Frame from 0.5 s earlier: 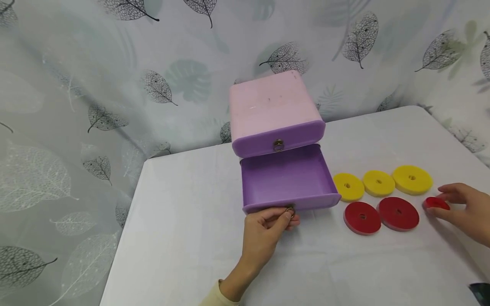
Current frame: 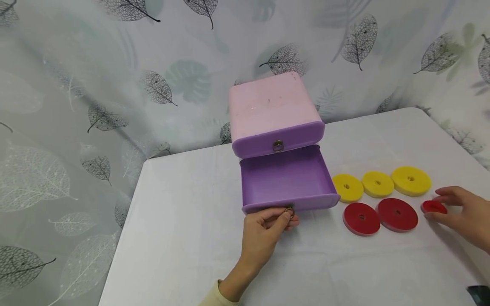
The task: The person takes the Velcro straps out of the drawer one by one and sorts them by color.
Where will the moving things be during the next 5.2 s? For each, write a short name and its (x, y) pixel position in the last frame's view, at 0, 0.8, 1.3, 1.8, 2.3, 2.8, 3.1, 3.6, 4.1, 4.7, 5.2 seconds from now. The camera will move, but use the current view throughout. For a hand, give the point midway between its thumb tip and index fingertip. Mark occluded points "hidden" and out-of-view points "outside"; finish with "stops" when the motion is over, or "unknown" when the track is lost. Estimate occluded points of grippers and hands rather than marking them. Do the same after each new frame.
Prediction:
purple drawer: (289, 181) (286, 176) (284, 171) (281, 166) (279, 160) stops
blue drawer: hidden hidden hidden hidden (284, 173) (284, 173) (284, 173) (280, 173) (278, 177) (283, 184) (285, 189)
left hand: (295, 213) (292, 202) (289, 188) (287, 175) (283, 169) (276, 187) (283, 187) (291, 183) (288, 187) (293, 198) (296, 208)

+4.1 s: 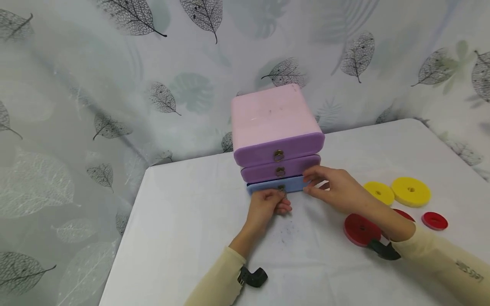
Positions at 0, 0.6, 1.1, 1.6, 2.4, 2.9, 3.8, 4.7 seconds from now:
blue drawer: (279, 185) (284, 192) (286, 197) (287, 201) (290, 211) stops
green Velcro roll: hidden hidden (296, 185) (296, 185) (296, 185) (299, 193) (299, 197) (302, 197)
left hand: (288, 195) (294, 205) (297, 216) (298, 223) (302, 241) (304, 244) stops
right hand: (307, 184) (305, 180) (304, 179) (305, 179) (303, 186) (299, 191) (300, 194) (303, 195)

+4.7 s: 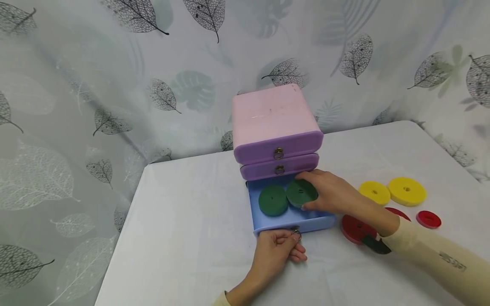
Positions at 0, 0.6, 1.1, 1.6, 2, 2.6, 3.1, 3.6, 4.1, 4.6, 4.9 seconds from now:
blue drawer: (290, 208) (291, 209) (291, 209) (291, 208) (290, 207) (290, 203) (286, 198) (285, 195) stops
green Velcro roll: (302, 193) (299, 194) (295, 195) (293, 194) (299, 190) (317, 188) (325, 192) (342, 198) (353, 205) (362, 221) (365, 228)
left hand: (304, 238) (304, 238) (304, 237) (304, 237) (303, 236) (301, 229) (298, 223) (295, 217) stops
right hand: (301, 194) (299, 196) (296, 197) (294, 197) (299, 194) (316, 191) (326, 193) (341, 201) (354, 210) (361, 223) (366, 232)

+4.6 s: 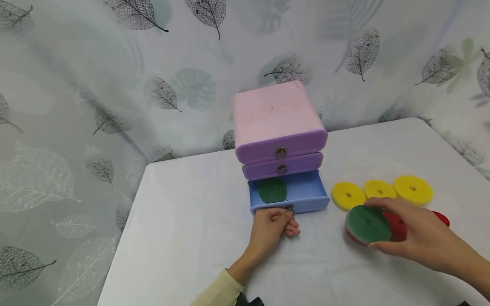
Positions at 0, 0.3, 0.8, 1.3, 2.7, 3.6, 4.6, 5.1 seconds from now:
blue drawer: (288, 194) (288, 193) (288, 193) (288, 193) (288, 194) (290, 203) stops
green Velcro roll: (368, 224) (372, 232) (382, 251) (384, 268) (384, 274) stops
green Velcro roll: (273, 190) (273, 190) (273, 190) (273, 190) (273, 190) (273, 190) (271, 200) (271, 201)
left hand: (297, 216) (296, 216) (297, 216) (297, 216) (298, 217) (302, 224) stops
right hand: (367, 225) (371, 235) (383, 255) (384, 268) (326, 204) (284, 194) (273, 200) (272, 201)

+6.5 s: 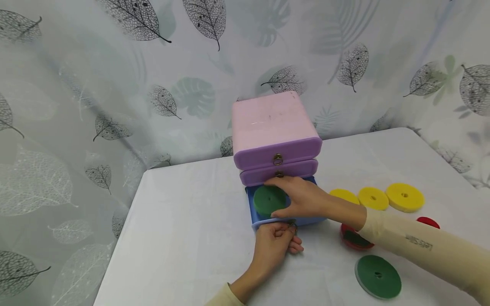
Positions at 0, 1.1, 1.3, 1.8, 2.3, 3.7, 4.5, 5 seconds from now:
blue drawer: (287, 208) (284, 208) (285, 207) (285, 204) (285, 204) (283, 195) (281, 190) (280, 189)
green Velcro roll: (270, 200) (284, 189) (290, 186) (307, 181) (322, 182) (364, 204) (405, 233) (414, 250)
left hand: (299, 230) (297, 226) (297, 226) (297, 227) (297, 227) (291, 211) (288, 201) (286, 197)
right hand: (271, 200) (286, 190) (292, 187) (309, 182) (323, 183) (364, 205) (405, 233) (413, 248)

